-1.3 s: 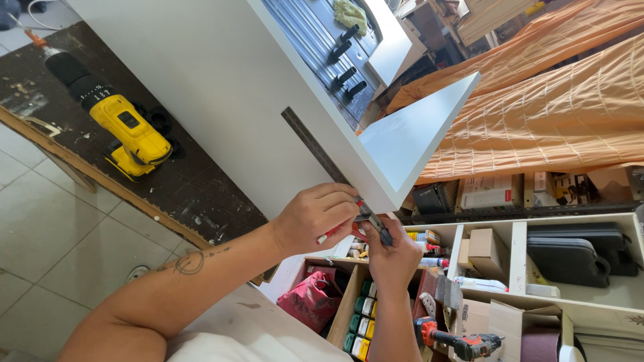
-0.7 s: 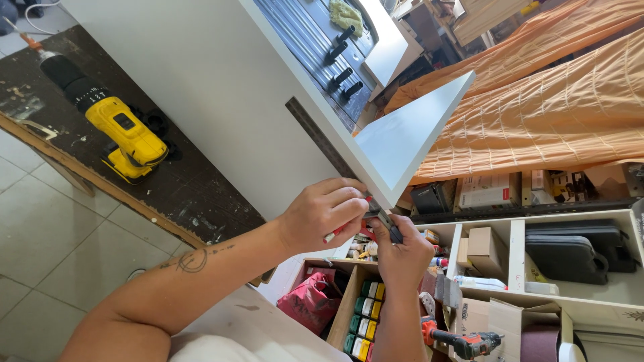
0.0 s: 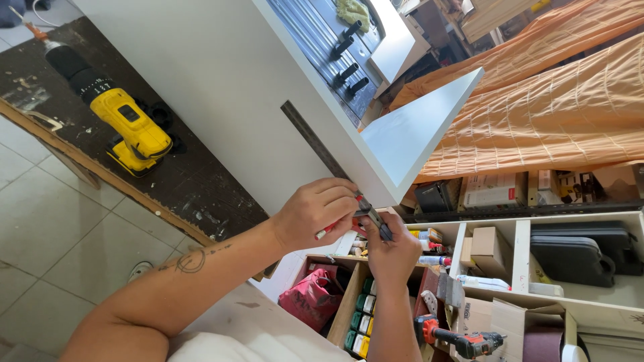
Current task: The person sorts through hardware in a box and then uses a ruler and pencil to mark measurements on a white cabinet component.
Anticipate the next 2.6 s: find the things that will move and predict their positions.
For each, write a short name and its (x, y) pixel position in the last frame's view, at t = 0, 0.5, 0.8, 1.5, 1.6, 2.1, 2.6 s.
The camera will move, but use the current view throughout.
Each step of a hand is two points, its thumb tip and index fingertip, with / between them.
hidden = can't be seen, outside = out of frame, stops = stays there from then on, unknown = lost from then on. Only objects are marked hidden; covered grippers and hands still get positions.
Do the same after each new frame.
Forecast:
combination square with orange head: (336, 172) (320, 178) (308, 212) (254, 279) (257, 276) (264, 238) (254, 224)
red pencil: (335, 223) (316, 225) (290, 258) (243, 285) (242, 278) (249, 279) (237, 287)
left hand: (356, 211)/(356, 213) (336, 212)/(337, 214) (309, 247)/(310, 248) (254, 280)/(251, 280) (255, 276)/(251, 275) (259, 279)/(257, 269) (247, 286)/(248, 278)
right hand: (366, 217)/(374, 216) (345, 219)/(354, 220) (339, 245)/(348, 244) (289, 284)/(298, 283) (291, 284)/(296, 279) (287, 252)/(288, 259) (279, 241)/(279, 246)

